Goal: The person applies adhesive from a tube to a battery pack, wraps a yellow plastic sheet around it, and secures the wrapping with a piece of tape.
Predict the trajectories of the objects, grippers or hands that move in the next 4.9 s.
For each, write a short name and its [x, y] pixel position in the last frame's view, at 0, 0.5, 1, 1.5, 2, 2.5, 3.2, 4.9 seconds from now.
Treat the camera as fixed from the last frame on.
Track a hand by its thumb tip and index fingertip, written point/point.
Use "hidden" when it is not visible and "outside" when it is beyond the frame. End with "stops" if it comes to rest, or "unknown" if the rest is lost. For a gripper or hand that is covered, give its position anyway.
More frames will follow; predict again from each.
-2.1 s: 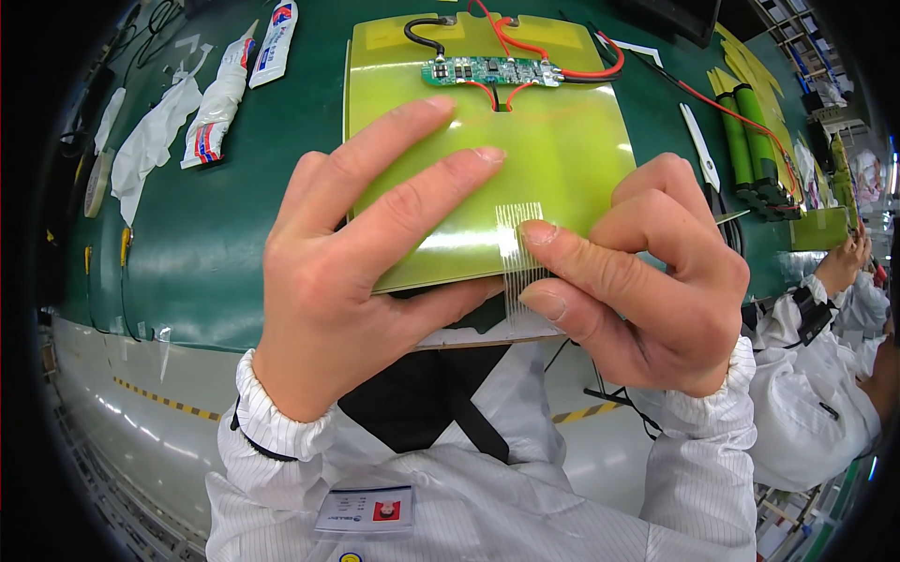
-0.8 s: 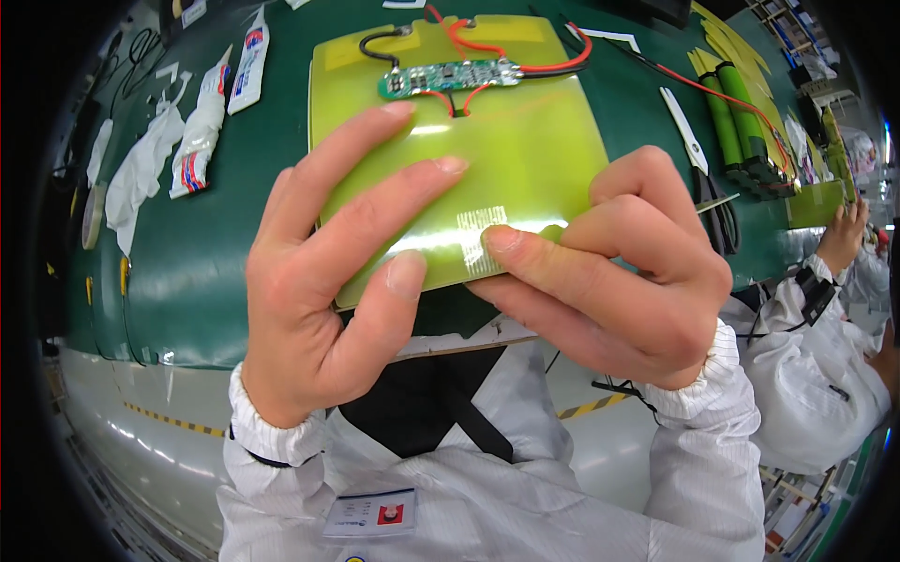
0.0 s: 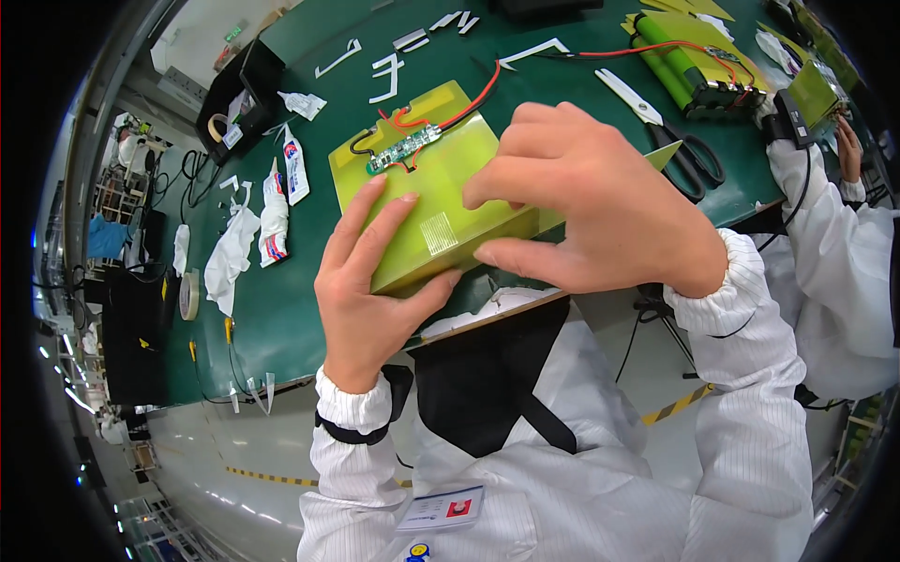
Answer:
folded yellow plastic sheet: [457, 259] [433, 277] [464, 261] [457, 266] [453, 267] [456, 267] [437, 271] [467, 267]
strip of clear filament tape: [440, 236] [442, 241] [452, 237] [452, 237] [456, 243] [457, 242] hidden [438, 233]
left hand: [443, 272]/[412, 198] [430, 298]/[370, 224] [412, 273]/[346, 216] [408, 257]/[359, 193] [397, 257]/[353, 204] [386, 247]/[360, 198] [360, 247]/[358, 210] [385, 280]/[372, 219]
right hand: [500, 246]/[499, 213] [475, 282]/[450, 236] [569, 222]/[565, 182] [497, 225]/[481, 186] [455, 239]/[491, 199] [453, 231]/[494, 200] [433, 260]/[442, 210] [552, 257]/[516, 97]

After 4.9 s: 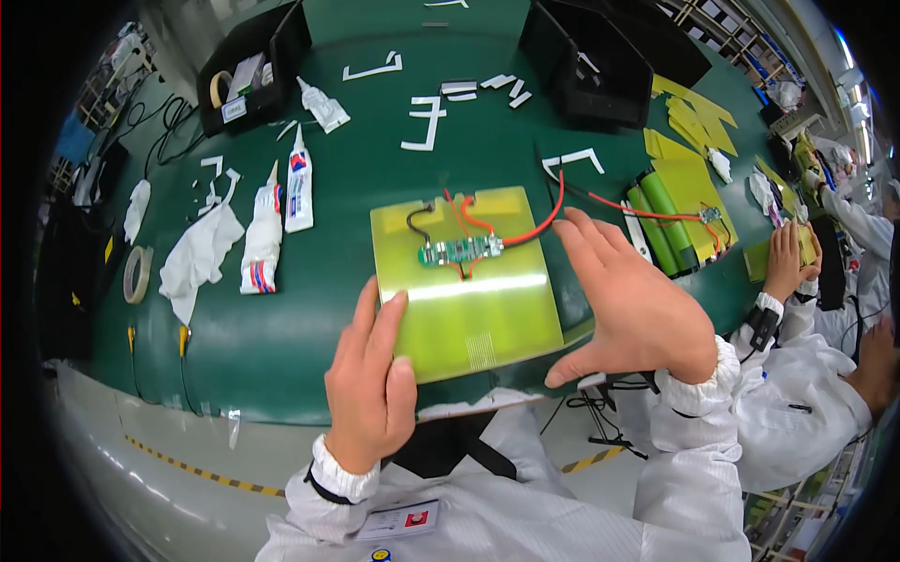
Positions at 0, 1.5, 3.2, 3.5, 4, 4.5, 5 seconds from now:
folded yellow plastic sheet: [485, 371] [474, 349] [500, 341] [488, 338] [490, 343] [501, 348] [473, 351]
left hand: [398, 360]/[396, 296] [405, 333]/[407, 293] [471, 333]/[461, 289] [458, 339]/[454, 293] [461, 340]/[456, 296] [472, 343]/[457, 297] [433, 319]/[428, 252]
right hand: [550, 371]/[564, 224] [539, 323]/[505, 181] [571, 325]/[576, 315] [539, 314]/[540, 303] [540, 321]/[531, 281] [549, 325]/[534, 277] [539, 296]/[544, 318]

